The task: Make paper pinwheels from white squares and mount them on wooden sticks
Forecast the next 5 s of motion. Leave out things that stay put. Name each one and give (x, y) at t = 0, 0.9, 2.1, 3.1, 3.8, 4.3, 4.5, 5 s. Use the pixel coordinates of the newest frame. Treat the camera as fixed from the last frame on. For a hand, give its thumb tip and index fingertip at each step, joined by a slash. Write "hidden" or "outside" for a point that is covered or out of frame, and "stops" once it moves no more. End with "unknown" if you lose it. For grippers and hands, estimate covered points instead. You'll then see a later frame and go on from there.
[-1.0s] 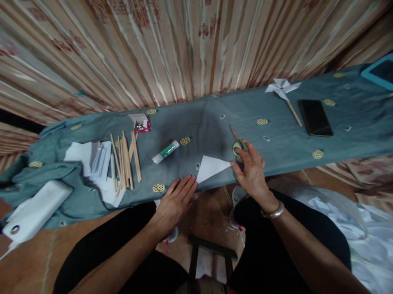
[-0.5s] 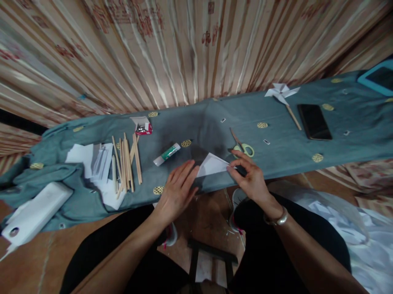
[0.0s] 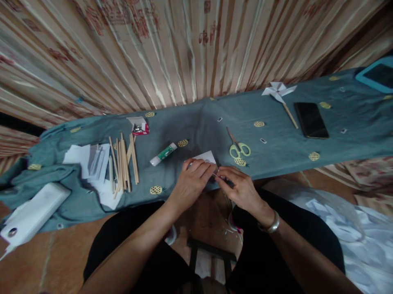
white paper square: (207, 158) (211, 171) (201, 163) (201, 164) (204, 164) (202, 167) stops
left hand: (210, 175)/(216, 167) (202, 178)/(206, 177) (199, 184)/(204, 169) (202, 190)/(205, 172) (203, 192)/(204, 172) (186, 197)/(190, 181) (184, 198)/(188, 184) (184, 194)/(188, 185)
right hand: (218, 177)/(215, 179) (225, 182)/(219, 178) (207, 161)/(207, 164) (206, 159)/(207, 163) (205, 170)/(210, 157) (223, 162)/(223, 154) (223, 162)/(222, 156) (212, 171)/(212, 167)

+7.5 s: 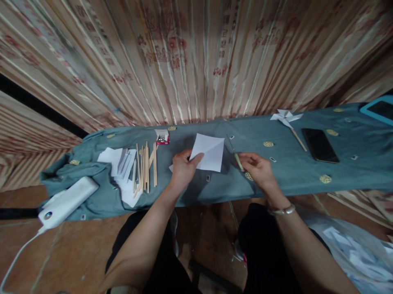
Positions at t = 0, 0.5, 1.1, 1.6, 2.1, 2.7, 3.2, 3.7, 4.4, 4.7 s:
white paper square: (208, 152) (201, 144) (212, 146) (213, 148) (213, 148) (213, 149) (215, 151) (215, 151) stops
green-handled scissors: (237, 158) (237, 181) stops
left hand: (203, 154)/(201, 156) (197, 148)/(196, 150) (209, 151)/(207, 153) (210, 152)/(207, 155) (210, 152)/(208, 155) (209, 153)/(207, 157) (211, 154)/(208, 158) (212, 156)/(209, 160) stops
right hand: (237, 160)/(238, 158) (238, 188)/(224, 180) (234, 192)/(223, 182) (234, 193)/(223, 183) (234, 192)/(224, 184) stops

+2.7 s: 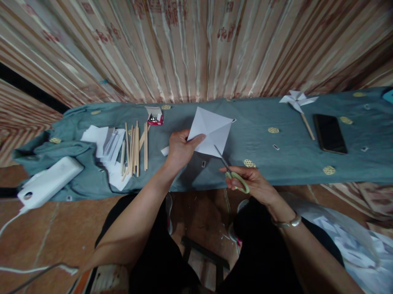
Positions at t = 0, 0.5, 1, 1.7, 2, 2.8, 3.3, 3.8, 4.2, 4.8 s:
white paper square: (210, 131) (211, 134) (212, 134) (213, 136) (215, 137) (215, 137) (215, 138) (211, 134) (221, 150) (228, 155)
green-handled scissors: (230, 171) (231, 171) (231, 171) (231, 172) (231, 171) (232, 172) (231, 172) (233, 173) (262, 152) (255, 153)
left hand: (205, 135)/(202, 140) (207, 137)/(204, 142) (208, 139)/(204, 144) (209, 141)/(205, 145) (210, 142)/(205, 147) (210, 142)/(204, 148) (210, 142)/(206, 148) (208, 139)/(204, 143) (215, 152)/(210, 155) (223, 151)/(218, 145)
right hand: (228, 180)/(219, 171) (228, 180)/(219, 172) (229, 180)/(221, 171) (229, 180)/(221, 172) (228, 179)/(221, 171) (228, 179)/(221, 172) (229, 179)/(222, 172) (233, 181)/(222, 175) (252, 160)/(248, 151) (240, 164)/(243, 155)

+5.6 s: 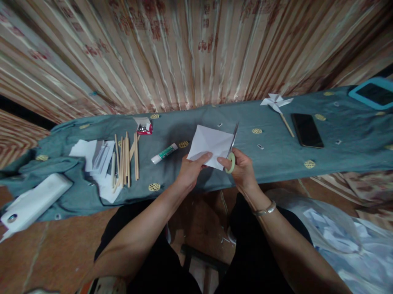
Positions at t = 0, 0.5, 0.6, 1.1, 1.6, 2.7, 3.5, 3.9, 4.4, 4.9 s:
white paper square: (211, 147) (191, 132) (191, 132) (196, 135) (198, 136) (196, 135) (196, 137) (199, 138) (200, 140) (202, 141)
green-handled scissors: (232, 152) (216, 172) (213, 178) (213, 174) stops
left hand: (214, 154)/(209, 151) (195, 139)/(190, 138) (194, 138)/(189, 137) (198, 142)/(194, 142) (199, 143)/(195, 143) (197, 143)/(194, 143) (199, 146)/(194, 144) (200, 148)/(197, 147) (202, 151)/(198, 148) (203, 151)/(199, 149)
right hand: (217, 160)/(222, 153) (211, 179)/(206, 173) (207, 186)/(203, 181) (208, 186)/(204, 179) (208, 184)/(203, 179) (207, 185)/(203, 179) (207, 185)/(205, 178) stops

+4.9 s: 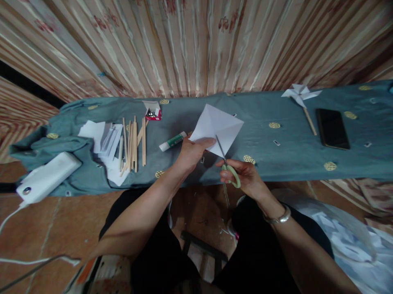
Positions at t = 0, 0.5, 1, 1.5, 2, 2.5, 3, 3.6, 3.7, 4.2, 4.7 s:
white paper square: (216, 129) (216, 129) (216, 130) (207, 122) (223, 139) (232, 143) (229, 137) (214, 121) stops
green-handled scissors: (227, 165) (226, 164) (226, 165) (226, 166) (261, 146) (259, 146) (256, 146) (230, 167) stops
left hand: (216, 141)/(211, 138) (216, 141)/(211, 138) (216, 140)/(211, 139) (209, 133)/(204, 130) (214, 145)/(212, 143) (224, 143)/(222, 148) (225, 136)/(221, 138) (205, 124)/(208, 125) (206, 125)/(209, 125) stops
right hand: (219, 174)/(217, 168) (218, 175)/(217, 169) (219, 174)/(218, 168) (219, 176)/(217, 172) (249, 151)/(244, 147) (241, 151)/(243, 146) (239, 148)/(243, 149) (225, 174)/(218, 171) stops

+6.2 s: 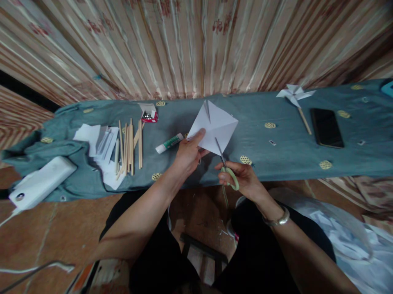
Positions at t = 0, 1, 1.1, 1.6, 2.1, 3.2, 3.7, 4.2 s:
white paper square: (213, 127) (216, 131) (216, 131) (215, 132) (216, 132) (208, 131) (222, 157) (230, 138)
green-handled scissors: (226, 167) (227, 166) (227, 166) (227, 167) (227, 167) (250, 156) (250, 152) (256, 142)
left hand: (205, 130)/(206, 132) (210, 133)/(211, 135) (210, 133)/(211, 136) (210, 133)/(210, 136) (210, 133)/(211, 136) (203, 129)/(201, 129) (222, 152)/(218, 151) (233, 148)/(227, 150)
right hand: (217, 175)/(215, 172) (217, 175)/(216, 170) (217, 175)/(216, 170) (217, 174)/(217, 171) (216, 176)/(217, 171) (239, 159)/(236, 158) (234, 160)/(236, 153) (236, 144)/(242, 141)

